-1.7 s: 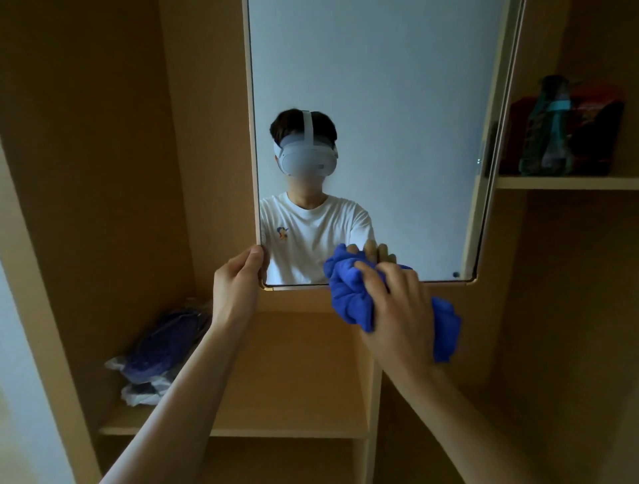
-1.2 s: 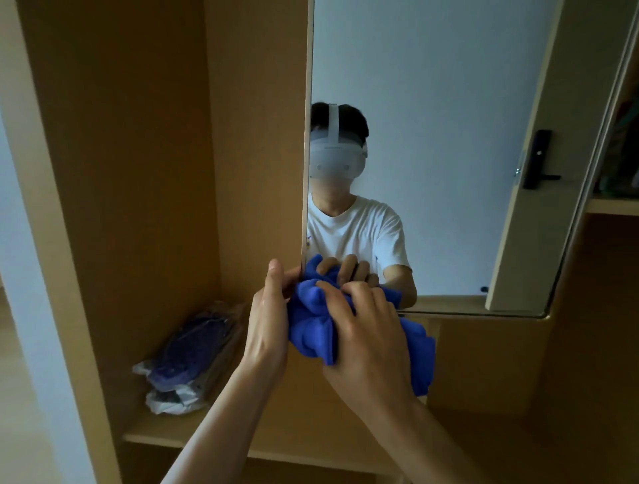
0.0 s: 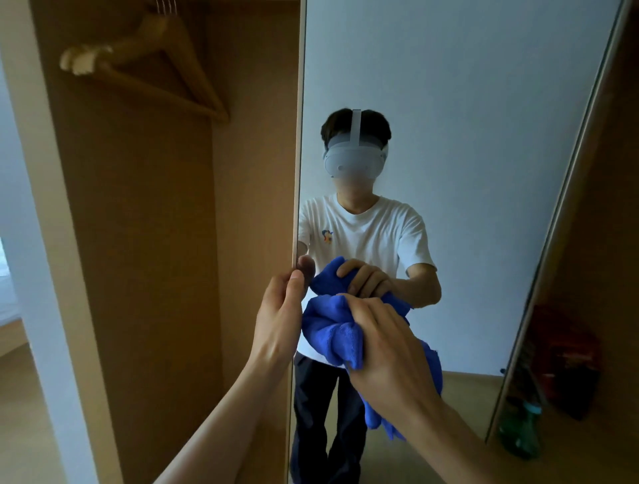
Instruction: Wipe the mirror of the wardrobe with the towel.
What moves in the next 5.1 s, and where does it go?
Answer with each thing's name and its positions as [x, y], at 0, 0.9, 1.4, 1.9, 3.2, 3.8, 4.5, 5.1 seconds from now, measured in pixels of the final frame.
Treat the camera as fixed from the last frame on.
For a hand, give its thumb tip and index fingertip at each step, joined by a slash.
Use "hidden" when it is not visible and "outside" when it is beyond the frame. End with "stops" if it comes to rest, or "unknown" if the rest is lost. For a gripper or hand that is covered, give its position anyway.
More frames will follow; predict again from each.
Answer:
blue towel: [364, 347] [391, 39] outside [384, 82] [348, 375] [337, 468] outside outside
left hand: [296, 272]/[308, 276] [294, 76]/[311, 113] [288, 82]/[309, 120] [276, 146]/[305, 180] [275, 332]/[298, 342] [272, 413]/[294, 421] [276, 451]/[292, 459] [287, 459]/[292, 452]
right hand: [349, 351]/[341, 307] [359, 44]/outside outside [346, 94]/[330, 46] [319, 376]/[310, 342] [309, 462]/[303, 433] outside outside/[321, 463]

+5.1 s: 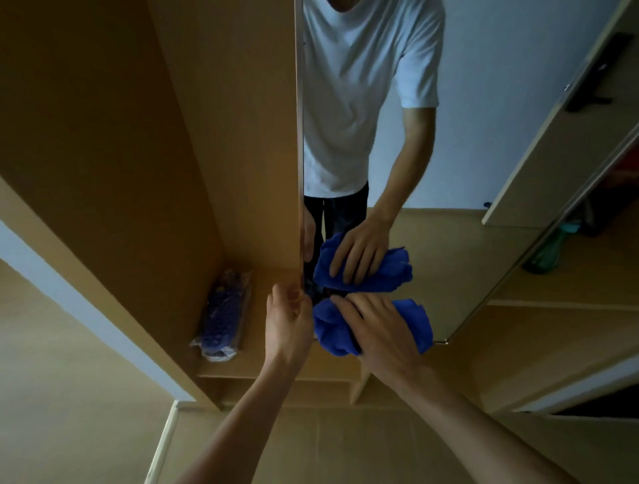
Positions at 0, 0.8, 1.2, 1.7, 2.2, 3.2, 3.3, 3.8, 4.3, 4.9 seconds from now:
blue towel: [371, 325] [605, 33] hidden hidden hidden outside outside [558, 16] [464, 218] [412, 314]
left hand: [304, 295]/[308, 288] [574, 73]/outside unknown
right hand: [345, 324]/[339, 295] [537, 44]/outside unknown

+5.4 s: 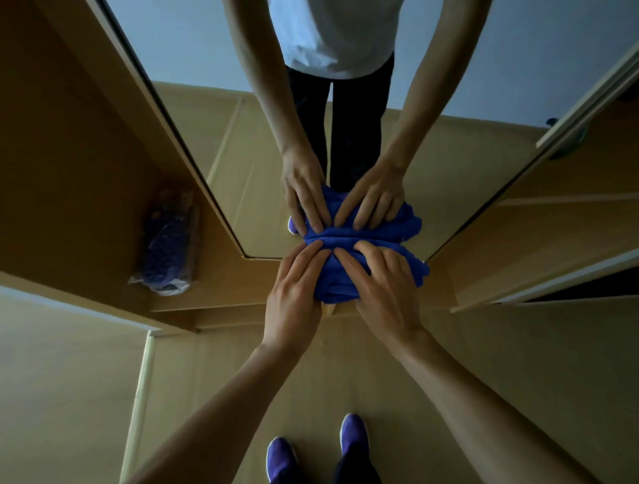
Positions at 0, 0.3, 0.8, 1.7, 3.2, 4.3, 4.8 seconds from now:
blue towel: [361, 268] [361, 284] [404, 275] hidden hidden hidden hidden
left hand: [315, 285]/[322, 252] [320, 295]/[331, 264] [355, 295]/[365, 237] unknown
right hand: [362, 276]/[347, 248] [357, 297]/[350, 265] [388, 283]/[382, 238] unknown

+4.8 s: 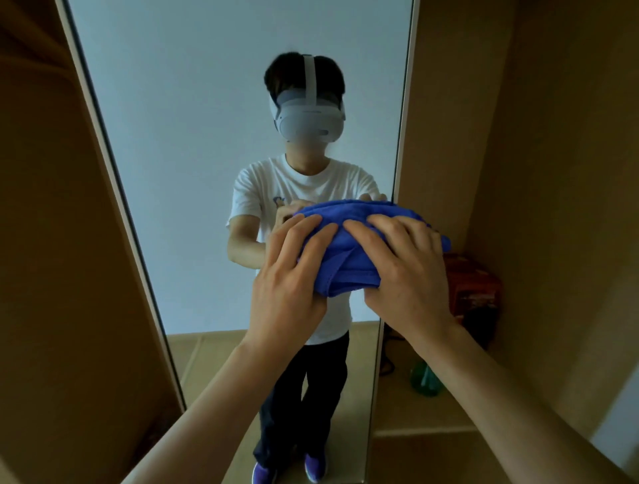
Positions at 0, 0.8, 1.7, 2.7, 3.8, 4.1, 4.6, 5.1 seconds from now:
blue towel: [369, 247] [360, 376] outside [343, 469] [287, 226] [262, 108] outside outside
left hand: [314, 271]/[325, 233] [322, 393]/[324, 358] outside/[324, 474] outside/[323, 445] [252, 240]/[218, 163] [227, 123]/[182, 22] outside outside
right hand: [373, 267]/[357, 223] [365, 390]/[352, 352] outside/[345, 468] outside/[336, 439] [286, 257]/[287, 188] [264, 144]/[264, 59] outside outside

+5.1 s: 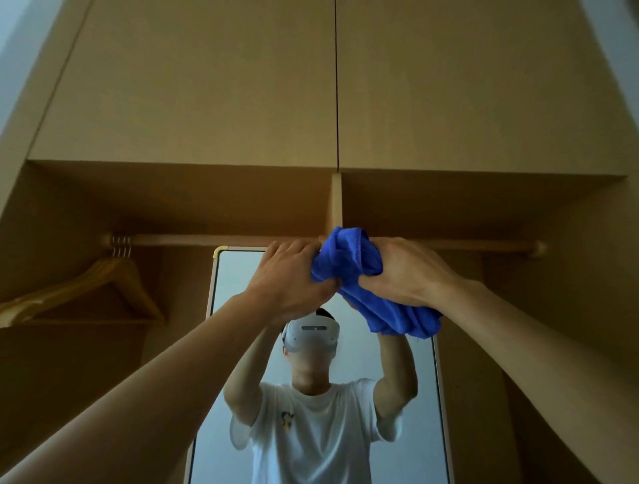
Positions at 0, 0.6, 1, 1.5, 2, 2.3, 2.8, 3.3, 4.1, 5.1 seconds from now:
blue towel: [369, 281] [370, 284] [378, 278] [376, 283] [438, 234] [415, 245] [356, 245] [389, 252] [295, 246] [224, 246]
left hand: [339, 279]/[325, 257] [340, 278]/[325, 261] [342, 270]/[322, 255] [340, 272]/[322, 254] [336, 257]/[319, 230] [333, 257]/[321, 232] [319, 254]/[316, 231] [258, 246]/[258, 227] [235, 268]/[230, 225] [215, 311]/[197, 258]
right hand: [354, 274]/[367, 269] [355, 276]/[370, 271] [361, 266]/[382, 263] [360, 268]/[377, 261] [423, 219]/[433, 193] [393, 232]/[411, 209] [341, 232]/[357, 208] [367, 239]/[387, 216] [286, 235]/[304, 212] [213, 239]/[213, 208]

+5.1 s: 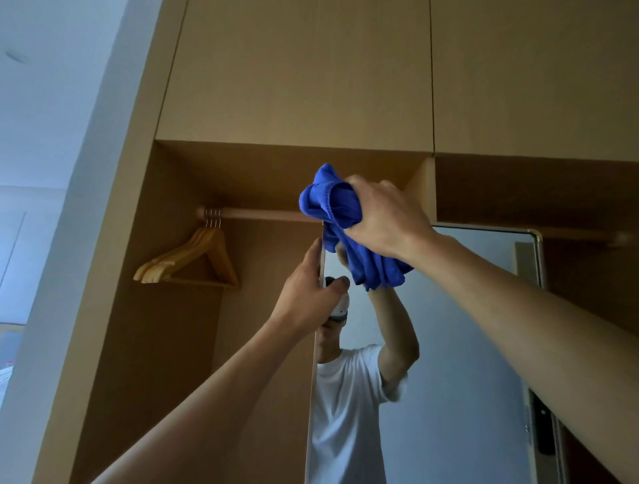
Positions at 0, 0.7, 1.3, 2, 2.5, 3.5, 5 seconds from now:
blue towel: [351, 225] [348, 295] [346, 318] [350, 305] [351, 400] outside outside
left hand: [343, 280]/[320, 233] [304, 324]/[331, 318] [263, 322]/[312, 325] [268, 326]/[317, 340] [272, 342]/[314, 363] [261, 421]/[311, 452] outside
right hand: [343, 218]/[342, 190] [337, 313]/[321, 270] [332, 327]/[307, 302] [336, 317]/[315, 293] [334, 405]/[309, 387] outside outside

